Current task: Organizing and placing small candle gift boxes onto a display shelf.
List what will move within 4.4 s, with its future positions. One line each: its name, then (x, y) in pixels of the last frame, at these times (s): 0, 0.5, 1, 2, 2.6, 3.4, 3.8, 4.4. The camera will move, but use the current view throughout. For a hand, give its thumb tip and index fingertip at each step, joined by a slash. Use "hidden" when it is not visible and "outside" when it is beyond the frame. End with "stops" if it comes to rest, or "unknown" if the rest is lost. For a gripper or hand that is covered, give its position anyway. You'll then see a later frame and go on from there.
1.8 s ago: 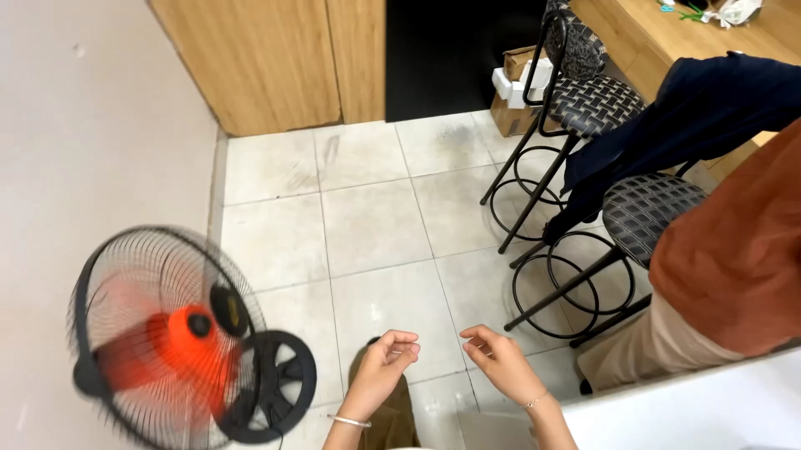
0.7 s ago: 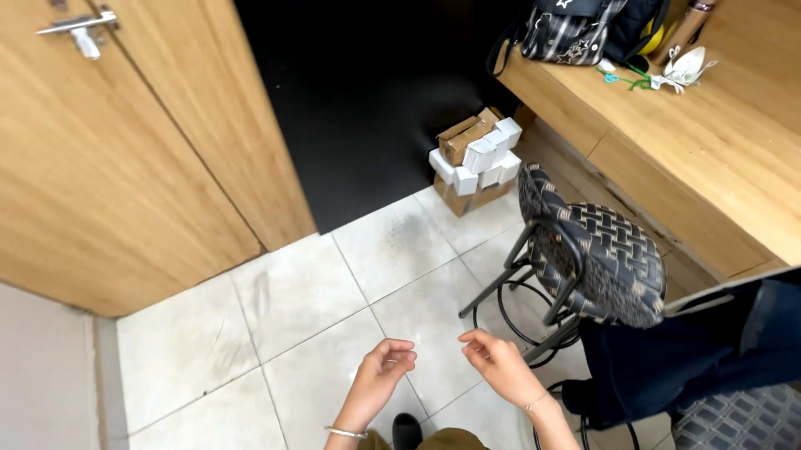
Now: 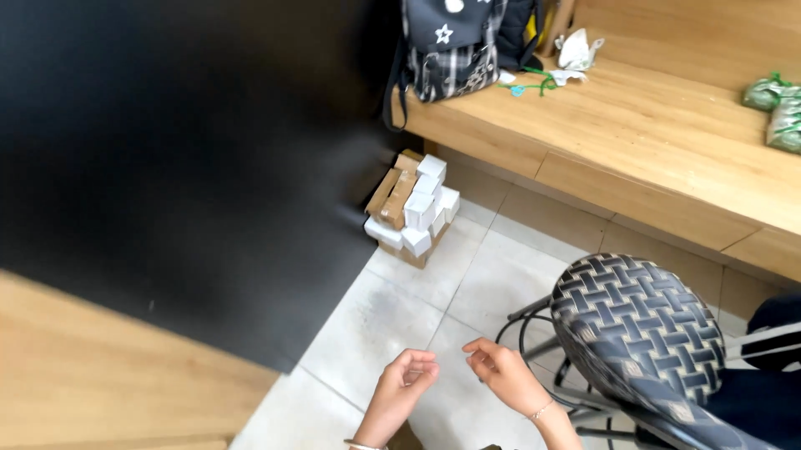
green leaf-print gift box with ribbon: (761, 95) (761, 95) (761, 95) (761, 95) (761, 95) (760, 123) (703, 107) (559, 93)
left hand: (436, 370)/(435, 360) (441, 254)/(443, 253) (494, 173)/(494, 178) (631, 85)/(630, 91) (668, 87)/(662, 93) (651, 131)/(638, 138) (708, 64)/(677, 65) (582, 14)/(559, 12)
right hand: (471, 361)/(466, 351) (478, 244)/(478, 239) (514, 181)/(521, 180) (658, 102)/(664, 108) outside outside (757, 36)/(754, 32) (587, 2)/(585, 2)

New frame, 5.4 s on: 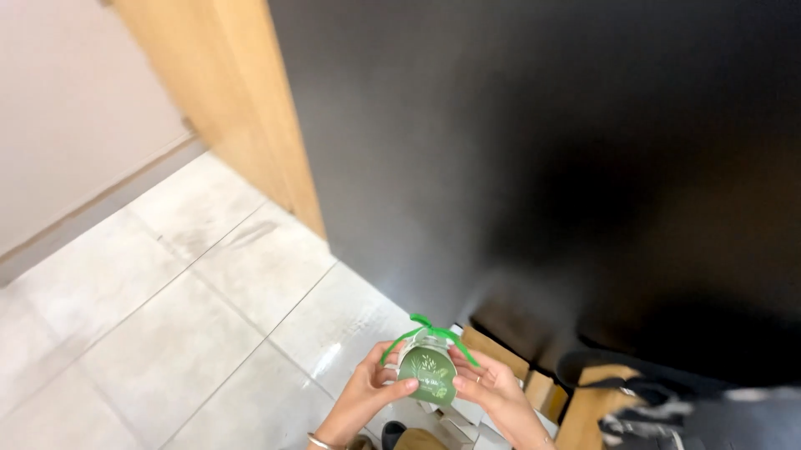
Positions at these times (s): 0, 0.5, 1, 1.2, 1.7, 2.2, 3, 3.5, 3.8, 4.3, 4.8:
green leaf-print gift box with ribbon: (427, 368) (321, 341) (184, 231) (103, 206) outside outside outside hidden hidden hidden hidden
left hand: (414, 383)/(408, 347) (309, 359)/(302, 337) (171, 242)/(175, 229) (90, 215)/(95, 208) outside outside outside outside unknown
right hand: (457, 380)/(449, 347) (350, 333)/(341, 321) (222, 227)/(220, 218) (144, 210)/(149, 193) outside outside outside outside outside unknown

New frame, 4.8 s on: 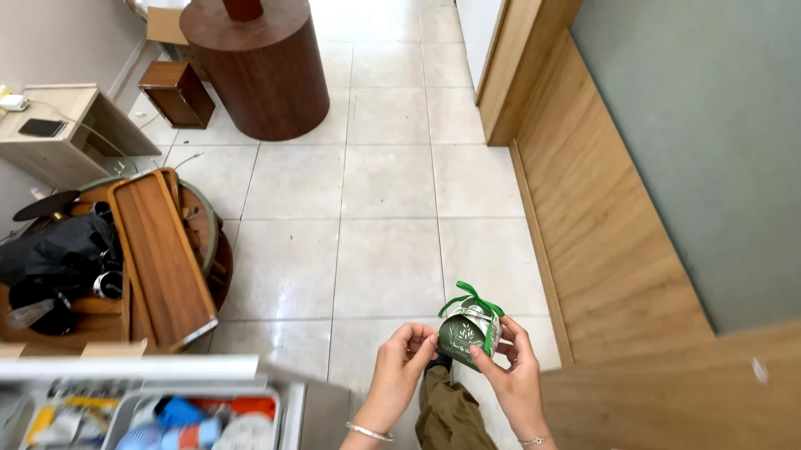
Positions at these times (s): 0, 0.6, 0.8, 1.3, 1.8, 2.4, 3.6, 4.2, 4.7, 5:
green leaf-print gift box with ribbon: (468, 333) (444, 185) (437, 158) (428, 105) (433, 70) (453, 13) outside outside (446, 16) (453, 29)
left hand: (434, 338)/(435, 340) (421, 130)/(415, 129) (411, 87)/(412, 83) (396, 18)/(398, 12) outside outside outside outside outside outside
right hand: (473, 349)/(496, 315) (448, 141)/(460, 122) (438, 109)/(449, 95) (421, 40)/(432, 30) outside outside outside outside outside outside

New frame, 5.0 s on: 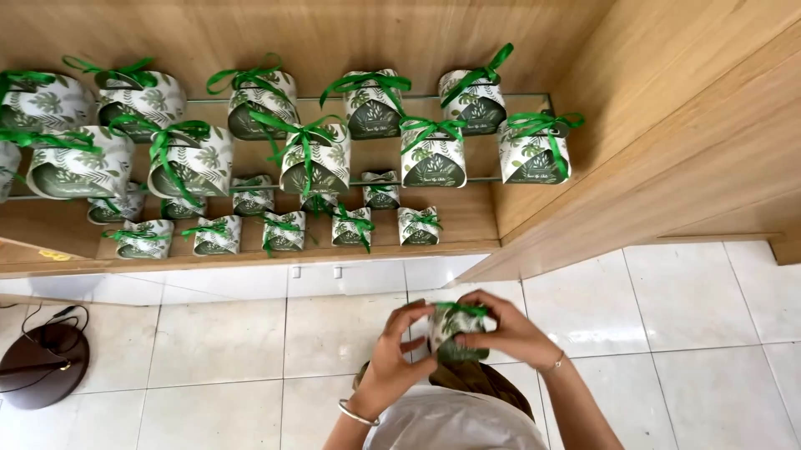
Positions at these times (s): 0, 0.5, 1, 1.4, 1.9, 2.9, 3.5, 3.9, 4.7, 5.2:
green leaf-print gift box with ribbon: (458, 330) (464, 212) (451, 201) (452, 202) (461, 205) (461, 205) hidden hidden hidden hidden
left hand: (434, 358)/(433, 312) (383, 344)/(386, 331) (374, 350)/(377, 336) (380, 350)/(384, 336) (380, 351)/(384, 333) (483, 448)/(490, 437) outside outside outside outside
right hand: (460, 346)/(455, 315) (459, 221)/(466, 189) (447, 201)/(453, 175) (446, 202)/(464, 171) (434, 237)/(436, 205) outside outside outside outside outside

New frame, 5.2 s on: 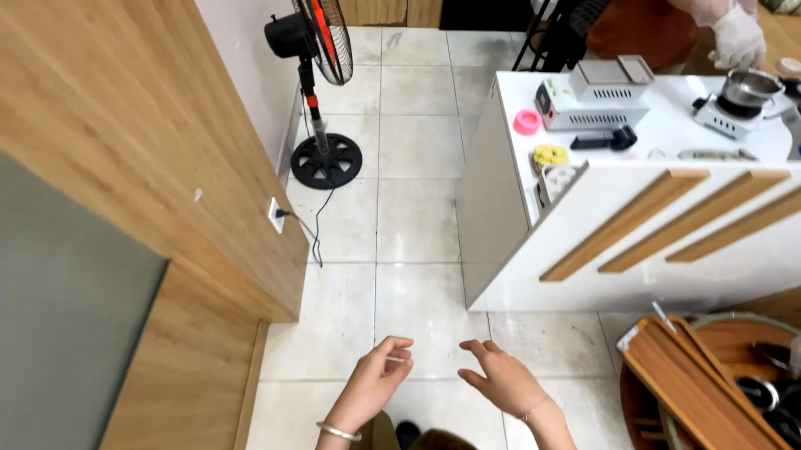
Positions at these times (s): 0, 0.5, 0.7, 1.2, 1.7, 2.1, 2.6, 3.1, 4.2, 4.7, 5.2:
left hand: (411, 361)/(412, 346) (429, 208)/(428, 205) (420, 152)/(422, 149) (431, 70)/(432, 72) outside/(454, 1) outside outside outside outside outside outside
right hand: (463, 375)/(468, 351) (470, 227)/(475, 217) (461, 174)/(467, 168) (460, 85)/(463, 84) (483, 9)/(486, 11) outside outside outside outside outside outside

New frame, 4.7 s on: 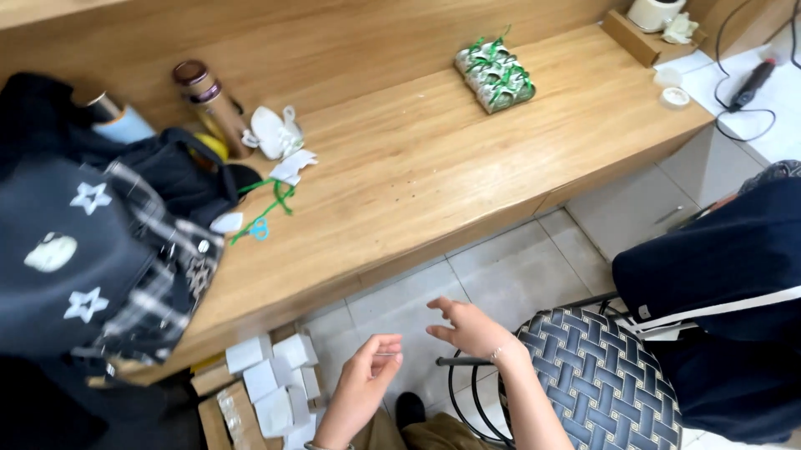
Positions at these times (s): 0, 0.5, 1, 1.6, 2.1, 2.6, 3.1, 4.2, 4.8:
green leaf-print gift box with ribbon: (493, 98) (493, 98) (493, 98) (493, 98) (493, 98) (512, 55) (453, 150) outside outside
left hand: (400, 357)/(399, 341) (415, 315)/(417, 303) (409, 255)/(411, 242) (394, 230)/(394, 217) (439, 208)/(433, 199) (447, 209)/(439, 202) (457, 219)/(387, 181) outside outside
right hand: (426, 327)/(428, 303) (446, 311)/(454, 290) (444, 246)/(452, 225) (519, 110)/(523, 98) (522, 54)/(519, 43) (504, 72)/(502, 64) (465, 140)/(447, 134) outside outside

